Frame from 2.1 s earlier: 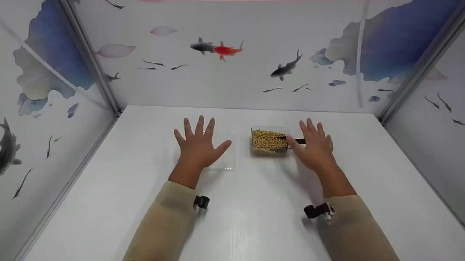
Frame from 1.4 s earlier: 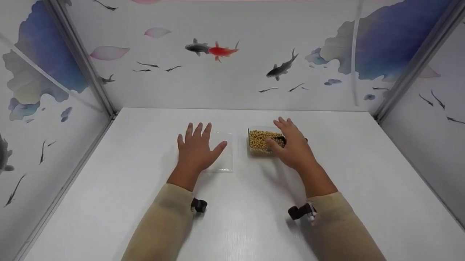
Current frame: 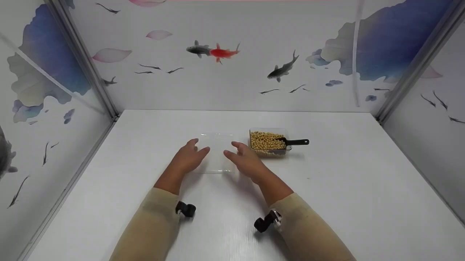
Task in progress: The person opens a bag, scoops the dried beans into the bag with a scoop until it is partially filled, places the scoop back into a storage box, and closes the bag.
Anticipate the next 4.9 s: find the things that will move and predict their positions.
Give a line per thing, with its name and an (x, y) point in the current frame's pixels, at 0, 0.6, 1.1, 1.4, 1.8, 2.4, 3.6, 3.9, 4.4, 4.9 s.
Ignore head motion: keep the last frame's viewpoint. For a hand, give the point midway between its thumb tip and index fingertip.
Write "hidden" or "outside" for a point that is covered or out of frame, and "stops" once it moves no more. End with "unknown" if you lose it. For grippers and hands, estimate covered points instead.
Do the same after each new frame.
clear plastic zip bag: (216, 153) (215, 154) (214, 154) (219, 150) (238, 144) (245, 140) (247, 142) stops
left hand: (206, 144) (204, 145) (203, 143) (207, 136) (224, 129) (231, 129) (241, 123) (249, 118) (253, 119) (253, 120)
right hand: (231, 148) (234, 147) (238, 146) (244, 139) (266, 131) (273, 127) (267, 123) (260, 120) (258, 119) (255, 121)

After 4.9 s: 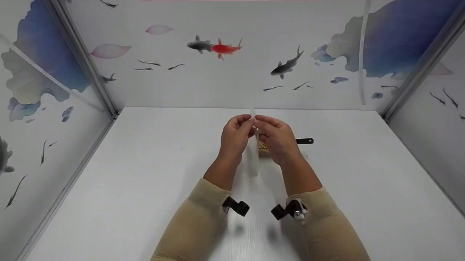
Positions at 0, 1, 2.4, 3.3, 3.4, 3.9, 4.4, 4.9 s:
clear plastic zip bag: (253, 144) (253, 144) (253, 144) (253, 139) (253, 137) (250, 138) (251, 136) (254, 135)
left hand: (256, 119) (255, 118) (256, 123) (250, 123) (248, 123) (241, 122) (245, 121) (253, 124)
right hand: (258, 120) (259, 121) (261, 124) (269, 123) (271, 122) (279, 121) (276, 121) (273, 121)

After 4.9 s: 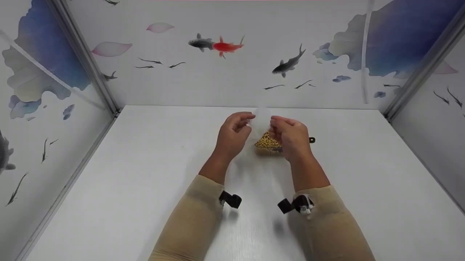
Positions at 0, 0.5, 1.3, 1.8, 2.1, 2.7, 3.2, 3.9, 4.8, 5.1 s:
clear plastic zip bag: (256, 133) (256, 133) (253, 133) (246, 131) stops
black plastic scoop: (312, 140) (312, 140) (312, 140) (312, 140) (312, 140) (290, 139) (289, 138) (285, 135) (288, 124) (287, 114)
left hand: (254, 123) (256, 126) (253, 123) (247, 121) stops
right hand: (275, 119) (274, 119) (276, 118) (290, 118) (303, 117) (297, 136) (296, 141) (299, 136) (302, 127) (301, 118)

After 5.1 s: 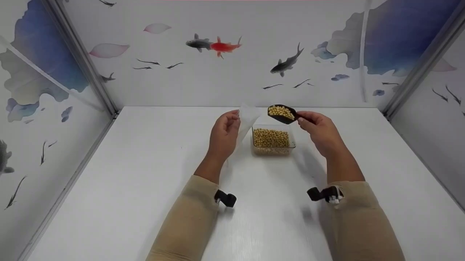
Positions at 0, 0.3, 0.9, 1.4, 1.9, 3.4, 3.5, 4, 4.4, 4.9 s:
black plastic scoop: (285, 114) (275, 106) (263, 107) (264, 108) (264, 107) (280, 134) (280, 135) (281, 139) stops
right hand: (300, 118) (292, 108) (283, 106) (283, 106) (283, 107) (296, 134) (295, 136) (291, 139) stops

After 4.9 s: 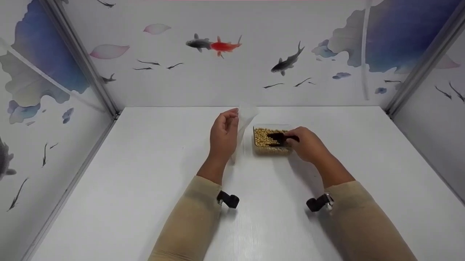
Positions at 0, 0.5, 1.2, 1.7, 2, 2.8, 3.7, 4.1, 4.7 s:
black plastic scoop: (279, 138) (277, 137) (280, 127) (279, 108) (275, 104) (266, 108) (272, 110) (286, 115) (287, 138)
right hand: (289, 139) (292, 137) (296, 130) (297, 112) (294, 107) (283, 108) (289, 110) (303, 118) (302, 137)

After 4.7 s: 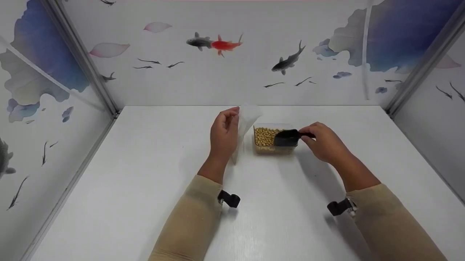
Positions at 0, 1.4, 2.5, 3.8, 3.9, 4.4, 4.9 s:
black plastic scoop: (288, 138) (280, 139) (276, 137) (279, 106) (275, 105) (266, 104) (268, 103)
right hand: (303, 137) (288, 140) (291, 136) (296, 109) (293, 107) (282, 103) (284, 104)

